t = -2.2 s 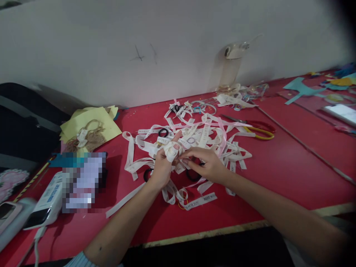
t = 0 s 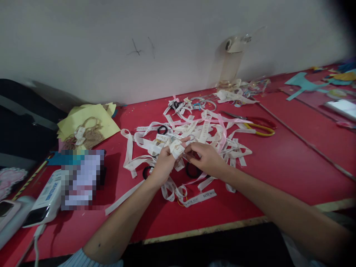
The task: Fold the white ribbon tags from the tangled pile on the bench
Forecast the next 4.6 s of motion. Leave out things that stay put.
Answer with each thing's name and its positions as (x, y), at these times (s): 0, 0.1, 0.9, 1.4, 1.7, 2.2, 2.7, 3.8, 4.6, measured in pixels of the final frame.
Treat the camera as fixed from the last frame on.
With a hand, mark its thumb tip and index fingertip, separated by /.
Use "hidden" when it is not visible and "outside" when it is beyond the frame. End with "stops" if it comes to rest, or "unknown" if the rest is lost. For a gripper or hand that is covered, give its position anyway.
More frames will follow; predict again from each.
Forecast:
left hand: (185, 145)/(189, 141) (185, 145)/(189, 141) (188, 148)/(190, 147) (188, 149)/(184, 156) (188, 149)/(185, 155) (188, 149)/(186, 154) (188, 149)/(188, 152) (188, 150)/(186, 155) (188, 150)/(183, 157)

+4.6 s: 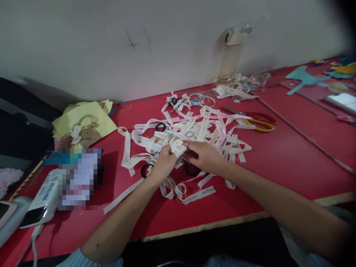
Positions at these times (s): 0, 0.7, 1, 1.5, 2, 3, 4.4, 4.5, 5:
folded white printed ribbon: (178, 148) (179, 149) (179, 149) (180, 149) (180, 149) (179, 149) (172, 153) (172, 153) (180, 157)
left hand: (186, 147)/(182, 154) (187, 148)/(187, 148) (187, 148)/(187, 148) (187, 147)/(188, 146) (187, 148)/(188, 148) (188, 148)/(190, 143) (182, 152)/(184, 141) (183, 151)/(184, 139) (192, 159)/(196, 142)

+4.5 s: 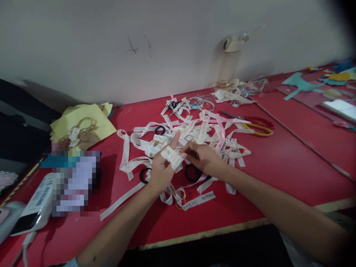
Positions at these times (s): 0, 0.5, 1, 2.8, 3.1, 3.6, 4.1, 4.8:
folded white printed ribbon: (172, 156) (180, 161) (181, 160) (184, 156) (184, 155) (183, 155) (183, 155) (186, 157)
left hand: (182, 156)/(184, 143) (192, 163)/(195, 147) (190, 162)/(194, 150) unknown
right hand: (185, 155)/(184, 154) (187, 159)/(180, 155) (187, 151)/(183, 155) (188, 142)/(188, 148) stops

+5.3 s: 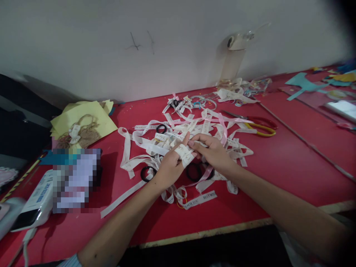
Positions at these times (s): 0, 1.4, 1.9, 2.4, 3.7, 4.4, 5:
left hand: (193, 154)/(190, 132) (193, 154)/(190, 132) (192, 153)/(191, 134) (192, 153)/(192, 136) (190, 156)/(194, 141) (185, 158)/(189, 160) (185, 159)/(186, 163)

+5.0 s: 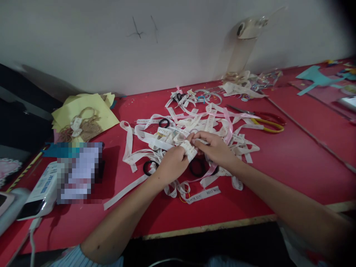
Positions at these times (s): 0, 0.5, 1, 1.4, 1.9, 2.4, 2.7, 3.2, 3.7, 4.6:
left hand: (189, 154)/(189, 158) (187, 154)/(188, 159) (187, 155)/(188, 159) (186, 155)/(188, 159) (187, 155)/(188, 158) (188, 155)/(188, 158) (187, 155)/(187, 159) (185, 156)/(187, 158) (193, 152)/(196, 146) (194, 154)/(200, 143)

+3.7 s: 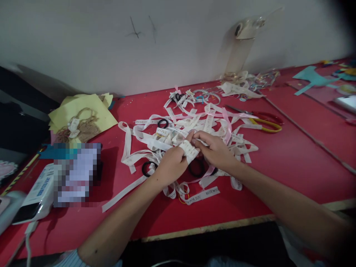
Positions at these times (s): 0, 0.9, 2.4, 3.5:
folded white printed ribbon: (189, 151) (190, 154) (185, 149) (175, 145)
left hand: (192, 153)/(195, 146) (193, 155)/(199, 143) (195, 149)/(200, 142) (181, 133)/(192, 140)

